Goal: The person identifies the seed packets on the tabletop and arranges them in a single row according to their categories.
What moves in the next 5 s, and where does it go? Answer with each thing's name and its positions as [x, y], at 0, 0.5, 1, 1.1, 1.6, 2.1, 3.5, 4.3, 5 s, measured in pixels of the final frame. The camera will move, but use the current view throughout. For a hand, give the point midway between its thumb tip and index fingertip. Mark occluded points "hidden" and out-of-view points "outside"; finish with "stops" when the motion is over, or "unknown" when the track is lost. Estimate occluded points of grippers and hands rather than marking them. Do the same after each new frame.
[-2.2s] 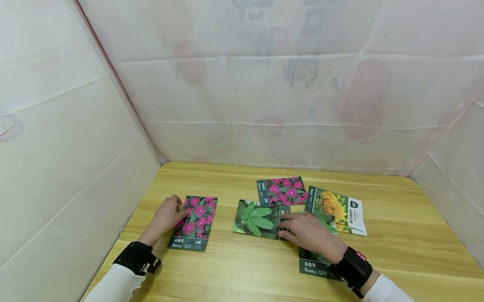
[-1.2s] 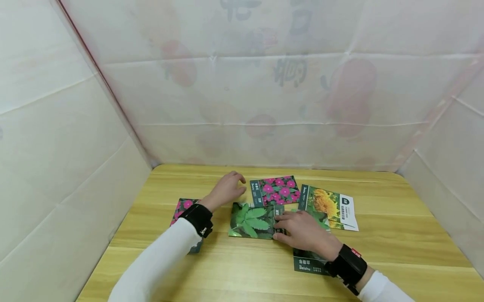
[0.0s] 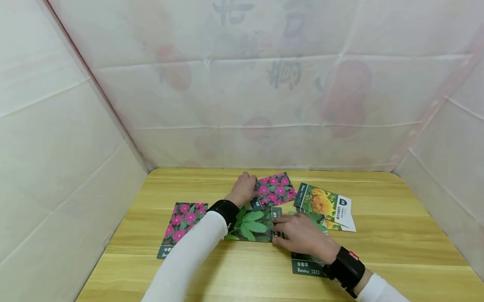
pink flower seed packet: [272, 191] [268, 187] [258, 181] [257, 183] [245, 187] [246, 197] [244, 216] [222, 222] [219, 227]
green leaf seed packet: [254, 224] [255, 224] [263, 220] stops
left hand: [255, 191] [249, 183] [239, 188] [239, 191] [228, 200] [230, 210] [225, 206] [203, 211] [223, 227]
right hand: [269, 239] [270, 238] [275, 232] [277, 232] [279, 230] [273, 212] [261, 212] [273, 211] [271, 213]

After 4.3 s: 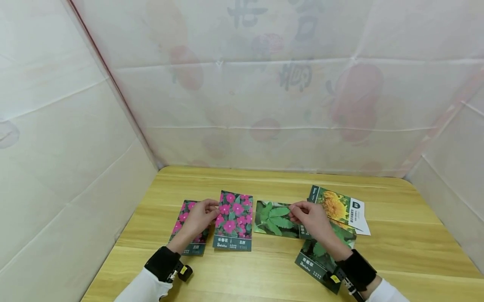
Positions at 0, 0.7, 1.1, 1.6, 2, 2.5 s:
pink flower seed packet: [234, 220] [232, 225] [232, 225] [228, 228] stops
left hand: [215, 209] [236, 226] [239, 233] [235, 236] [237, 225] [249, 210]
right hand: [287, 210] [286, 212] [285, 213] [285, 214] [290, 213] [294, 219]

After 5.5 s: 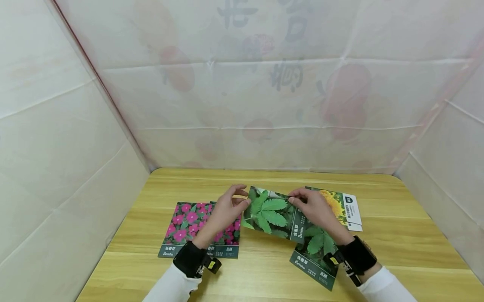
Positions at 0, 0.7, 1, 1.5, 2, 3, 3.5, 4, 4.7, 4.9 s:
green leaf seed packet: [275, 214] [273, 202] [273, 199] [269, 211] [270, 222] [265, 222] [262, 222] [263, 224] [262, 230] [262, 230]
left hand: [245, 195] [247, 199] [246, 202] [243, 196] [250, 203] [246, 201] [243, 202] [242, 203] [240, 206] [250, 215]
right hand: [287, 201] [292, 197] [291, 197] [286, 204] [289, 200] [281, 209] [280, 211] [279, 213] [279, 217] [282, 216]

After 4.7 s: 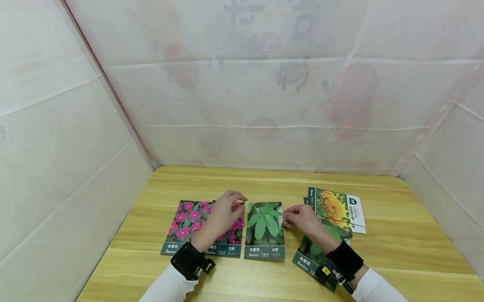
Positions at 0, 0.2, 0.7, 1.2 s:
left hand: [243, 206] [253, 215] [266, 242] [261, 240]
right hand: [282, 217] [285, 216] [292, 212] [295, 212]

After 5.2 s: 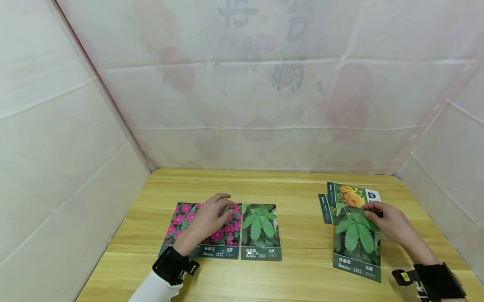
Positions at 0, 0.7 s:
green leaf seed packet: [357, 240] [332, 226]
right hand: [362, 212] [339, 198]

